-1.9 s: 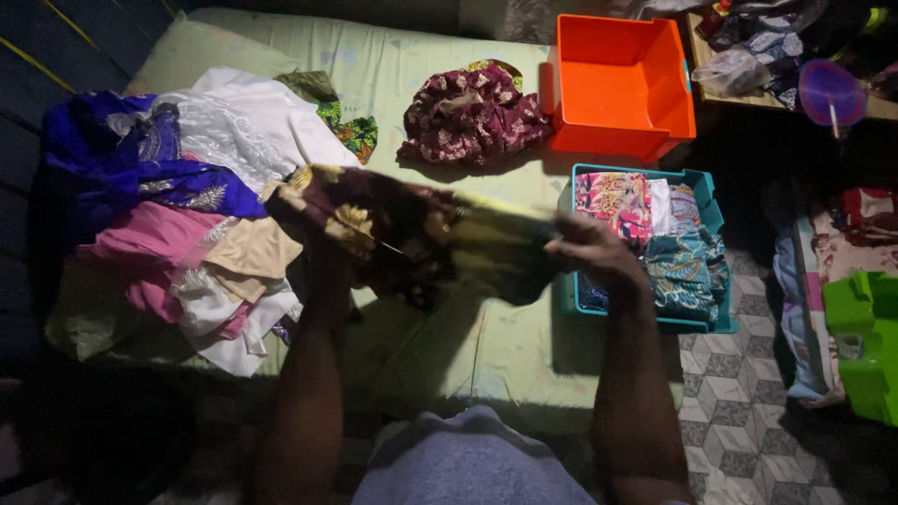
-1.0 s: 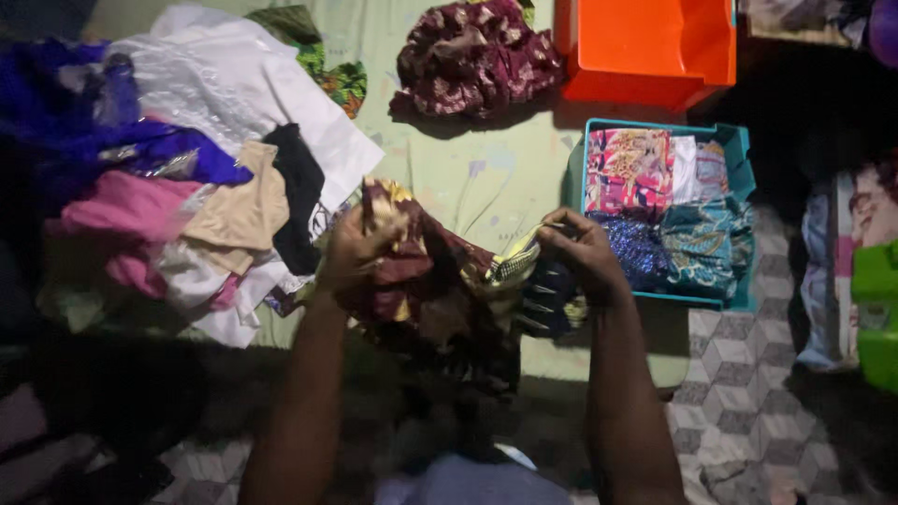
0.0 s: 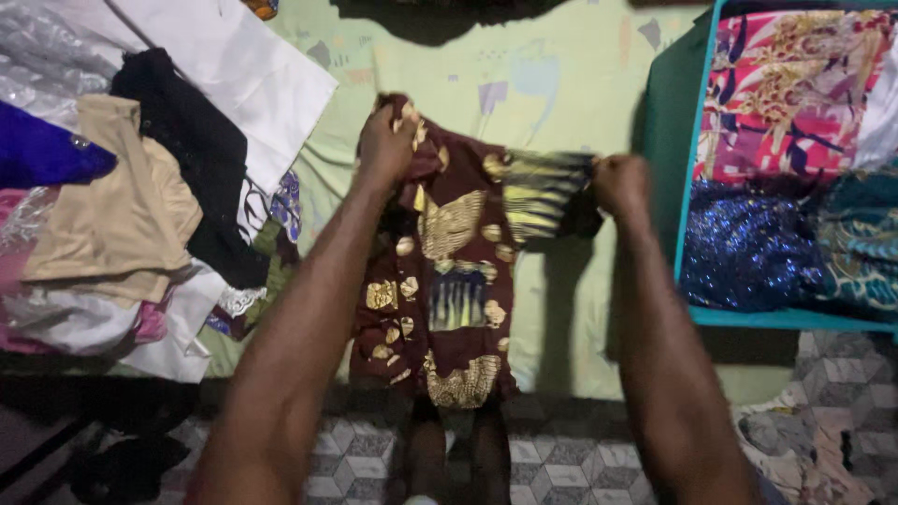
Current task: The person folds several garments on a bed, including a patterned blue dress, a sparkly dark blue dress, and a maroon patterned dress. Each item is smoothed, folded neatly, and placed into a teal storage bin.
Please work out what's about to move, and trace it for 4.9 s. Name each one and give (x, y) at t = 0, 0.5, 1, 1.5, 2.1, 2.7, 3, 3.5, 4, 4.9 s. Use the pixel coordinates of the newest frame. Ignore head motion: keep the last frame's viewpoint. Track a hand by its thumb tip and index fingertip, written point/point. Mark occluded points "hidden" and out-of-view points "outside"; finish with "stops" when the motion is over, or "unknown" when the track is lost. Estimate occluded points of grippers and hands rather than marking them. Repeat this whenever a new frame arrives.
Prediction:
maroon and gold patterned shirt: (449, 252) (467, 183) (446, 196) (446, 197) (449, 193) (414, 197) (424, 198) (423, 195) (444, 185) (443, 199)
left hand: (415, 113)/(408, 106) (449, 86)/(438, 61) (387, 317)/(364, 319) (346, 351)/(350, 350) (339, 249)/(333, 257) (228, 218)/(214, 213) (236, 222)/(223, 217) (199, 211)/(188, 206) (311, 253)/(274, 246) (363, 228)/(352, 224)
right hand: (597, 155)/(605, 169) (611, 113)/(612, 98) (421, 319)/(434, 301) (451, 329)/(457, 334) (438, 325)/(456, 323) (403, 258)/(414, 258) (352, 290)/(369, 279) (382, 261)/(383, 263) (413, 302)/(417, 272) (423, 310)/(431, 315)

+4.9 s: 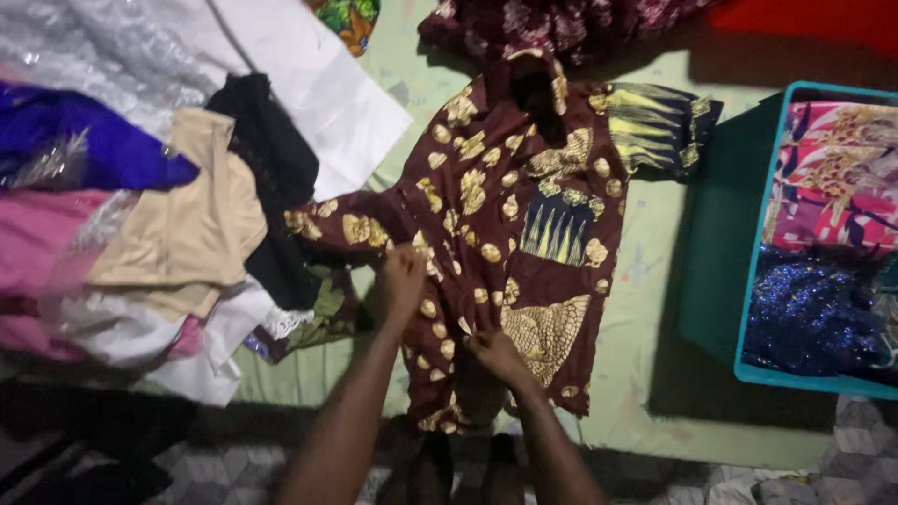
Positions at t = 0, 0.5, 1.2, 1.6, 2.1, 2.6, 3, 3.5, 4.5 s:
maroon and gold patterned shirt: (502, 231) (518, 234) (521, 234) (511, 230) (515, 214) (504, 216) (535, 276) outside outside
left hand: (425, 250)/(411, 246) (433, 140)/(422, 140) (467, 261)/(454, 255) (462, 396)/(446, 386) (496, 180)/(466, 169) (454, 107)/(439, 101) (451, 180)/(441, 158) unknown
right hand: (467, 339)/(472, 344) (531, 274)/(532, 273) (530, 284)/(528, 278) (539, 317)/(546, 315) (556, 128)/(584, 111) (572, 100)/(580, 92) (611, 207)/(628, 220) outside/(749, 453) outside

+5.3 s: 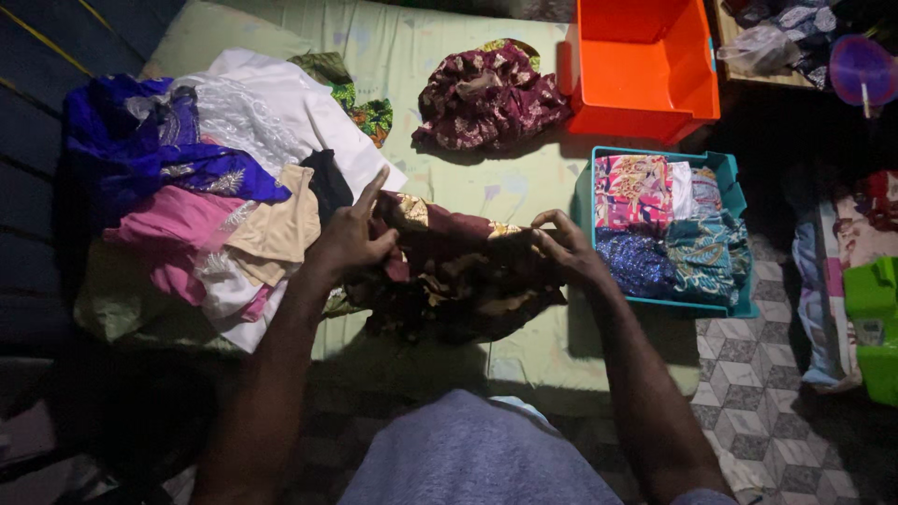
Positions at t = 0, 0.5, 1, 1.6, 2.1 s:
left hand: (394, 237)/(382, 162) (382, 207)/(387, 170) (406, 208)/(411, 165) (386, 250)/(413, 179) (409, 255)/(427, 222)
right hand: (537, 235)/(536, 228) (540, 251)/(538, 238) (553, 219)/(535, 223) (557, 222)/(561, 201) (559, 248)/(545, 208)

